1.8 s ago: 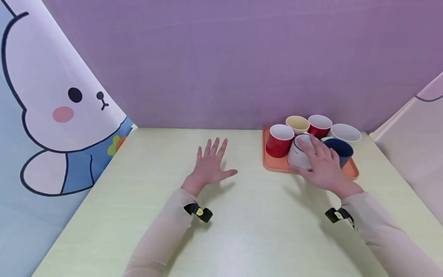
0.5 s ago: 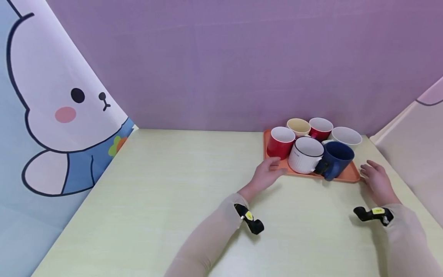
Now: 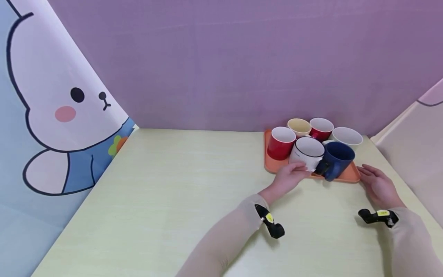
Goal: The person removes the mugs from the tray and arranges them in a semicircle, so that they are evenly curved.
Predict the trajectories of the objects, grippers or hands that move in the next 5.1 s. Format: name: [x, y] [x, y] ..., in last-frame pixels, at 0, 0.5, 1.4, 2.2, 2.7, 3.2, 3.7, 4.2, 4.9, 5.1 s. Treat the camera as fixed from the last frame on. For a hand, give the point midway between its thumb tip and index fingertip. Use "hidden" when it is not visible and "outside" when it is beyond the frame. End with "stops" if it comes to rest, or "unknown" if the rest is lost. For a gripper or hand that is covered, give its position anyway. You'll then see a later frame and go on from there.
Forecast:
white mug with black rim: [307, 155] [307, 155] [306, 155] [305, 154] [306, 154] [302, 155] [292, 154] [274, 150] [247, 142] [244, 142]
left hand: [308, 168] [324, 167] [326, 166] [322, 164] [313, 162] [305, 162] [292, 163] [271, 160] [244, 151] [242, 151]

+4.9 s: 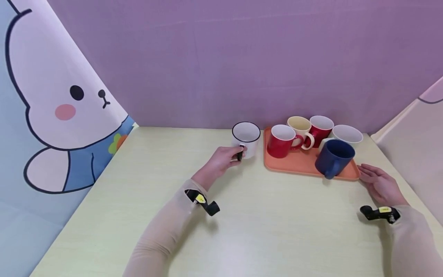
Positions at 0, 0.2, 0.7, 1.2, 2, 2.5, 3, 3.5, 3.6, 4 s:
white mug with black rim: [246, 140] [243, 140] [239, 140] [244, 147] [251, 160] stops
left hand: [243, 149] [241, 149] [237, 147] [236, 156] [236, 168] [237, 167] [231, 153] [249, 142] [254, 141] [278, 141]

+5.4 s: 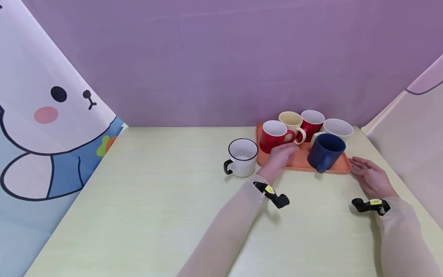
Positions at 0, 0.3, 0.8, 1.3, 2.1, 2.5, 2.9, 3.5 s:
dark blue mug: [326, 152] [326, 152] [327, 151] [327, 151] [328, 149] [331, 144] [323, 136] [305, 120]
left hand: [298, 146] [311, 156] [326, 163] [329, 161] [330, 159] [329, 152] [322, 144] [304, 130]

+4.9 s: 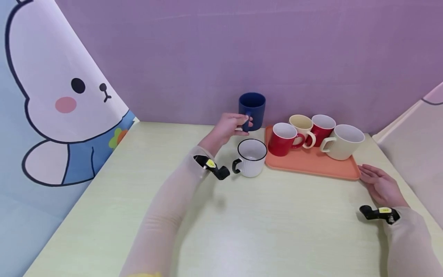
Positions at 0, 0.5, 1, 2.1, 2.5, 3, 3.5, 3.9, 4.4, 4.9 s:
dark blue mug: [251, 111] [239, 120] [232, 131] [231, 142] stops
left hand: [250, 118] [236, 127] [228, 138] [226, 150] [226, 151] [225, 151] [219, 148] [213, 133] [233, 118] [269, 113]

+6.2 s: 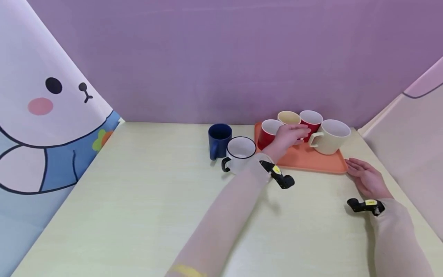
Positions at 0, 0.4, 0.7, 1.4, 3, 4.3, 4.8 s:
large pale cream mug: [332, 137] [332, 137] [332, 137] [332, 139] [327, 142] [282, 115] [245, 106]
left hand: [309, 128] [310, 130] [311, 134] [322, 142] [323, 150] [274, 126] [240, 117]

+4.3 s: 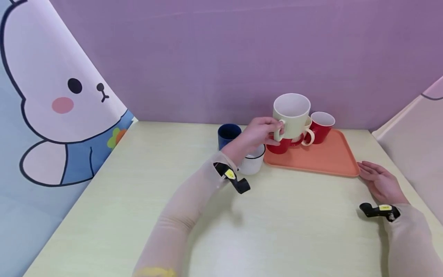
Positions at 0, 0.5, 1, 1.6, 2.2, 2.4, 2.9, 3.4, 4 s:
large pale cream mug: [291, 115] [255, 107] [232, 106] [212, 109] [201, 118] [202, 122] [206, 131] stops
left hand: [284, 126] [249, 117] [227, 116] [206, 118] [198, 124] [198, 128] [202, 137] [203, 140] [204, 141]

